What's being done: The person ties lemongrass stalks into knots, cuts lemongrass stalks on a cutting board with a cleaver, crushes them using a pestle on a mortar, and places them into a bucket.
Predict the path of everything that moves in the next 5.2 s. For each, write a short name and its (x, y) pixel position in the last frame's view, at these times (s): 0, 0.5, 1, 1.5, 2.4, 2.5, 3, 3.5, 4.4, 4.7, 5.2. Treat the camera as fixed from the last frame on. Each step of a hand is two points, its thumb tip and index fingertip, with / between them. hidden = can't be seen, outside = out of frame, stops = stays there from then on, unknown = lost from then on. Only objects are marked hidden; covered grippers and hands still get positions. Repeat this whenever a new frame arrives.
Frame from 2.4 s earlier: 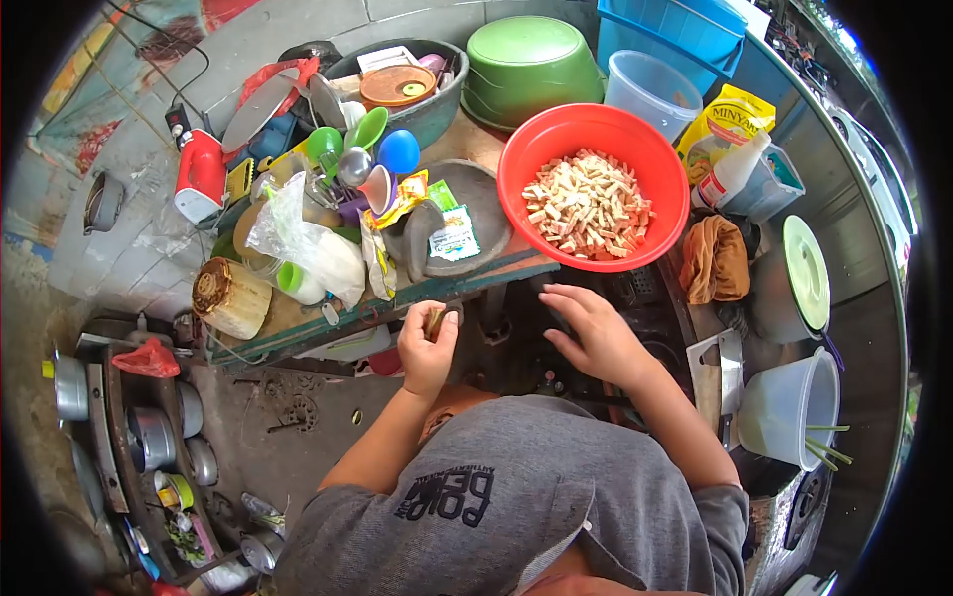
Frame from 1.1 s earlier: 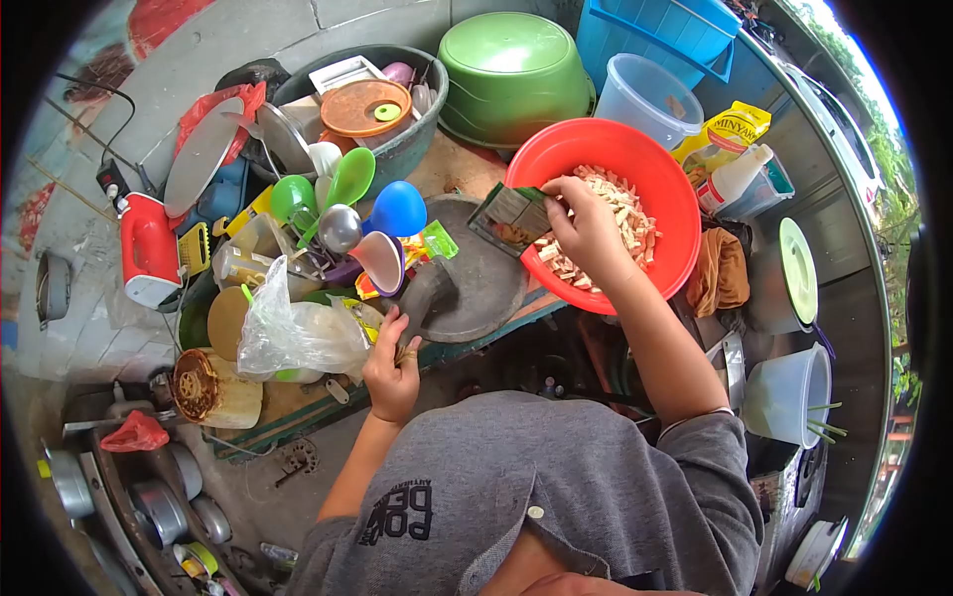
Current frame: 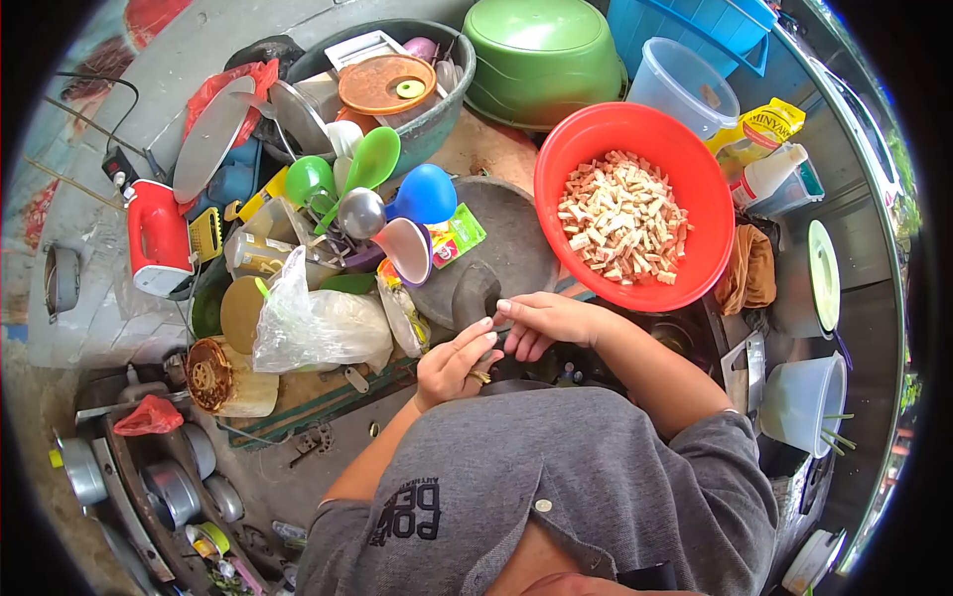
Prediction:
dark stone pestle: (475, 297) (539, 286) (632, 314) (616, 309) (522, 247) (510, 252) (508, 260) (508, 267) (512, 239) (516, 242) (512, 266)
knotted lemongrass: (479, 375) (477, 379) (475, 382) (474, 385) (495, 286) stops
left hand: (494, 350)/(485, 332) (555, 397)/(565, 381) (474, 391)/(470, 395) (468, 393)/(464, 386) (483, 300)/(479, 298) (483, 299)/(479, 297) (482, 294)/(477, 293) (483, 299)/(479, 297) (481, 299)/(474, 303) stops
right hand: (501, 301)/(504, 333) (554, 306)/(534, 296) (656, 342)/(611, 335) (630, 341)/(610, 306) (529, 277)/(537, 225) (514, 294)/(519, 244) (513, 282)/(513, 236) (514, 298)/(518, 251) (513, 268)/(522, 211) (518, 271)/(523, 216) (517, 286)/(523, 240)

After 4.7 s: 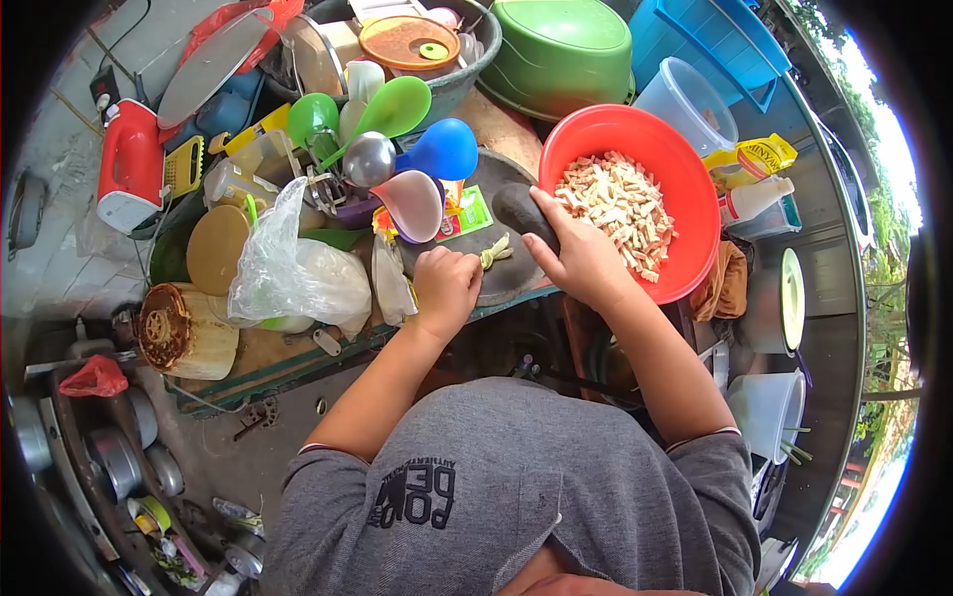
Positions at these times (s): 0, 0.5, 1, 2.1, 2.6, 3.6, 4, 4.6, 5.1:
dark stone pestle: (524, 215) (511, 240) (516, 243) (544, 257) stops
knotted lemongrass: (493, 253) (491, 260) (487, 257) (559, 347) (795, 412) (764, 401) stops
steel cleaver with black handle: (721, 362) (721, 362) (721, 362) (721, 362) (721, 362) (721, 362) (715, 388) (734, 403) (717, 415)
lemongrass stalk: hidden hidden hidden (785, 450) (785, 450) (840, 405) (730, 384) (710, 355) (714, 390)
left hand: (478, 271)/(474, 274) (477, 274)/(475, 276) (476, 277)/(473, 277) (589, 367)/(588, 361) (814, 429)/(816, 426) (855, 392)/(852, 387) (741, 370)/(737, 374) (691, 417)/(690, 401) (697, 401)/(695, 407)
right hand: (527, 242)/(539, 190) (519, 260)/(528, 216) (524, 269)/(534, 217) (663, 344)/(669, 320) (719, 466)/(720, 456) (737, 476)/(746, 465) (712, 447)/(729, 434) (732, 457)/(741, 446) (716, 468)/(724, 460)

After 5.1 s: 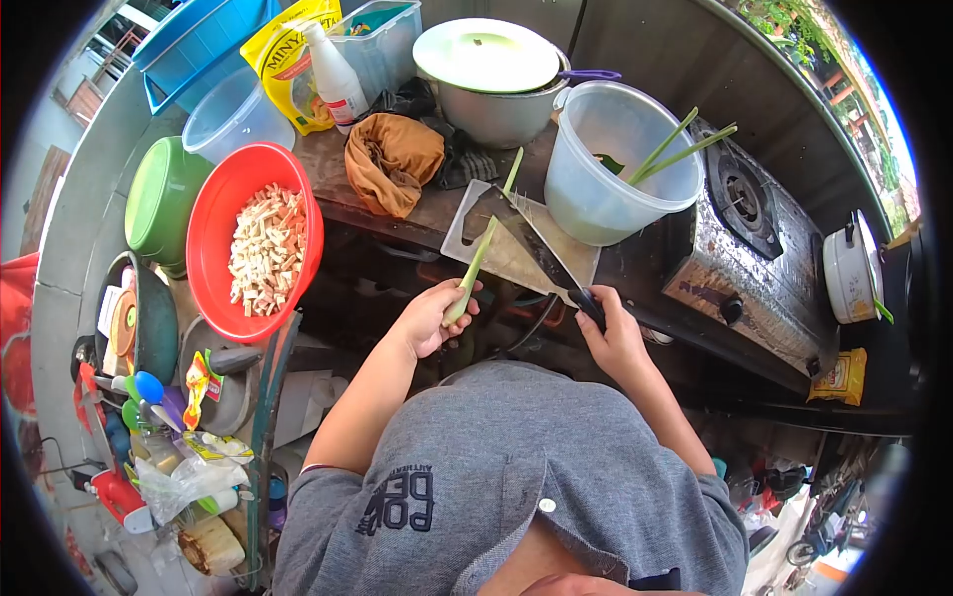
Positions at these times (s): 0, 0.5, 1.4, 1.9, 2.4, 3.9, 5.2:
steel cleaver with black handle: (539, 250) (508, 242) (502, 238) (497, 237) (564, 209) (508, 244) (552, 238)
lemongrass stalk: (484, 246) (517, 223) (518, 221) (514, 224) (512, 212) (496, 250) (475, 200)
left hand: (463, 287)/(478, 288) (492, 268)/(497, 285) (493, 269)/(493, 289) (505, 292)/(506, 311) (515, 232)/(494, 229) (492, 280)/(481, 283) (492, 211)/(484, 197)
right hand: (581, 315)/(589, 292) (553, 294)/(562, 275) (539, 290)/(555, 280) (531, 289)/(547, 280) (590, 287)/(603, 267) (544, 304)/(560, 298) (586, 312)/(599, 280)

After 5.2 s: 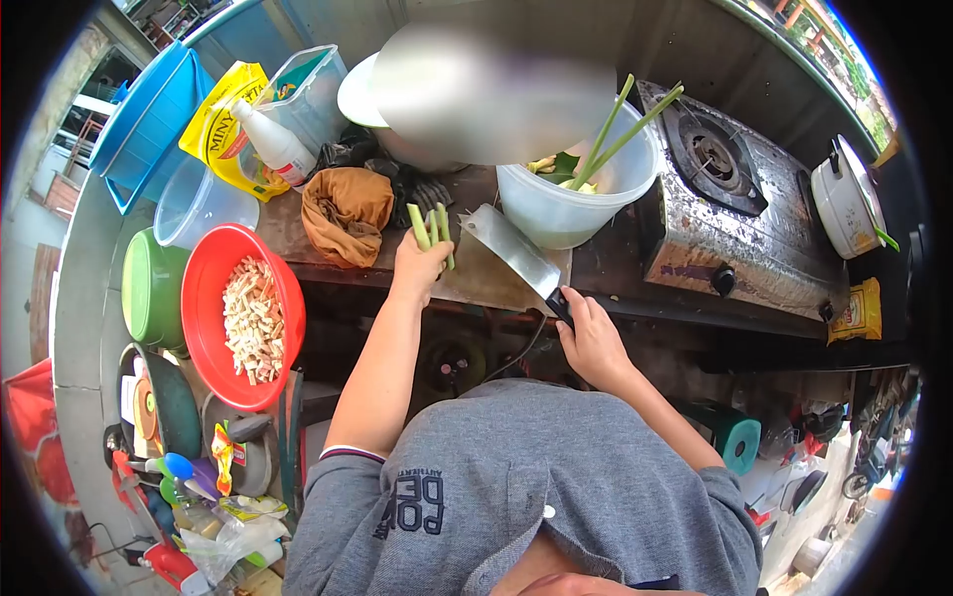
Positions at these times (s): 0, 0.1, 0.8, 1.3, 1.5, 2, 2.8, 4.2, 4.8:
dark stone pestle: (247, 429) (247, 429) (247, 429) (238, 436) (247, 426) (245, 433) (246, 442) (222, 434) (220, 433)
steel cleaver with black handle: (515, 255) (504, 252) (455, 247) stops
lemongrass stalk: (432, 234) (409, 251) (295, 390) (244, 488) (243, 482) (246, 464) (251, 470) (243, 459) (227, 493)
left hand: (450, 242)/(440, 228) (423, 251)/(421, 237) (292, 386)/(289, 367) (249, 495)/(246, 493) (247, 486)/(243, 485) (248, 472)/(248, 473) (255, 475)/(252, 472) (252, 472)/(249, 472) (212, 501)/(213, 490)
right hand: (563, 323)/(569, 288) (552, 315)/(553, 281) (318, 381)/(314, 368) (240, 459)/(220, 444) (257, 441)/(228, 430) (247, 451)/(222, 438) (241, 462)/(216, 446) (222, 466)/(192, 442) (218, 463)/(194, 438)

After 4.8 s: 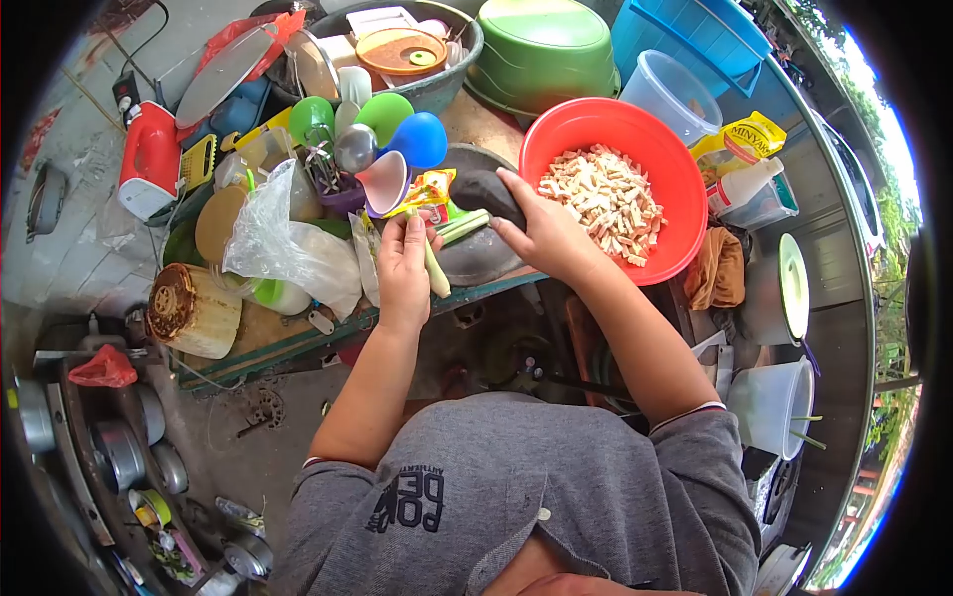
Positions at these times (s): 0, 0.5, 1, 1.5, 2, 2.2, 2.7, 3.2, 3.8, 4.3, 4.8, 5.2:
dark stone pestle: (487, 194) (485, 223) (480, 204) (471, 226) (494, 164) (486, 213) (486, 154) (481, 209) (492, 202) (489, 223) (490, 184) (553, 205)
lemongrass stalk: (445, 243) (455, 244) (462, 239) (454, 248) (460, 227) (456, 235) (460, 225) (453, 230) (457, 226) (454, 228) (464, 225) (477, 210)
left hand: (411, 218)/(425, 212) (440, 252)/(430, 242) (448, 270)/(444, 264) (448, 268)/(444, 268) (448, 267)/(445, 267) (449, 268)/(445, 267) (452, 266)/(447, 269) (450, 264)/(445, 267) (451, 264)/(446, 268) (443, 257)/(441, 250) (417, 241)/(416, 217) (473, 241)/(462, 200)
right hand: (498, 222)/(508, 169) (496, 251)/(496, 201) (494, 244)/(504, 179) (487, 254)/(483, 201) (493, 212)/(509, 153) (498, 233)/(496, 182) (490, 190)/(511, 128) (493, 232)/(497, 181) (501, 233)/(503, 183) (492, 244)/(490, 191) (498, 216)/(512, 161) (556, 235)/(572, 193)

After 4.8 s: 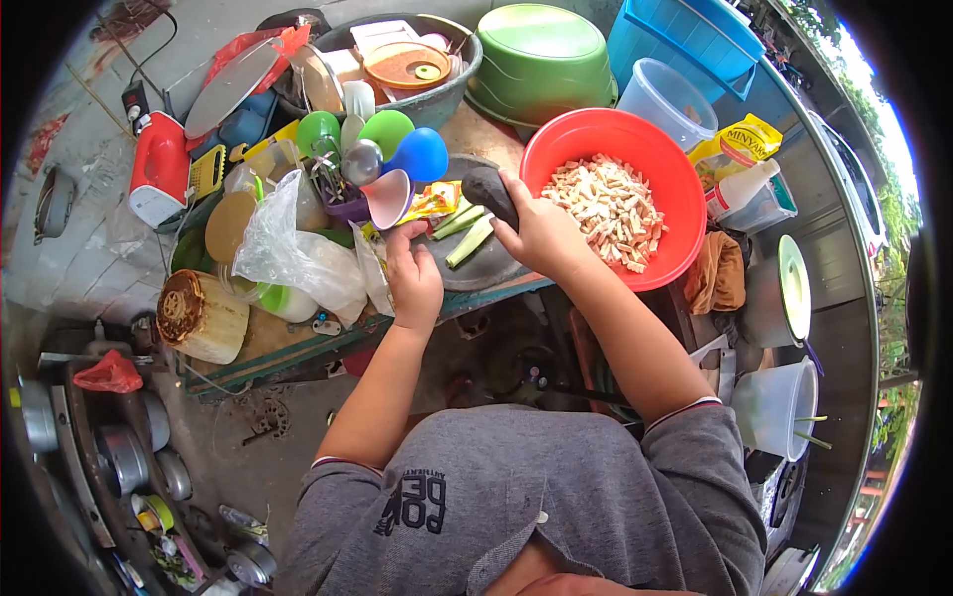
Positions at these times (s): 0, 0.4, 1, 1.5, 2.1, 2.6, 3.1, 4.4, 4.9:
dark stone pestle: (490, 194) (551, 212) (717, 365) (742, 368) (754, 389) (764, 407) (764, 407) (755, 382) (737, 337)
lemongrass stalk: (466, 234) (479, 219) (472, 217) (570, 250) (803, 390) (773, 398) (773, 398) (773, 398) hidden
lemongrass stalk: hidden hidden (805, 423) (805, 423) (805, 423) (805, 423) (806, 421) (718, 402) (629, 309)
left hand: (421, 249)/(420, 226) (476, 249)/(464, 210) (475, 241)/(459, 214) (589, 267)/(594, 235) (812, 418)/(813, 402) (796, 405)/(801, 388) (804, 423)/(800, 420) (710, 410)/(709, 407) (620, 390)/(624, 355)
right hand: (498, 224)/(511, 170) (554, 242)/(570, 200) (704, 391)/(740, 371) (729, 390)/(753, 374) (733, 404)/(757, 387) (731, 468)/(739, 452) (738, 460)/(743, 449) (730, 404)/(757, 390) (721, 359)/(750, 329)

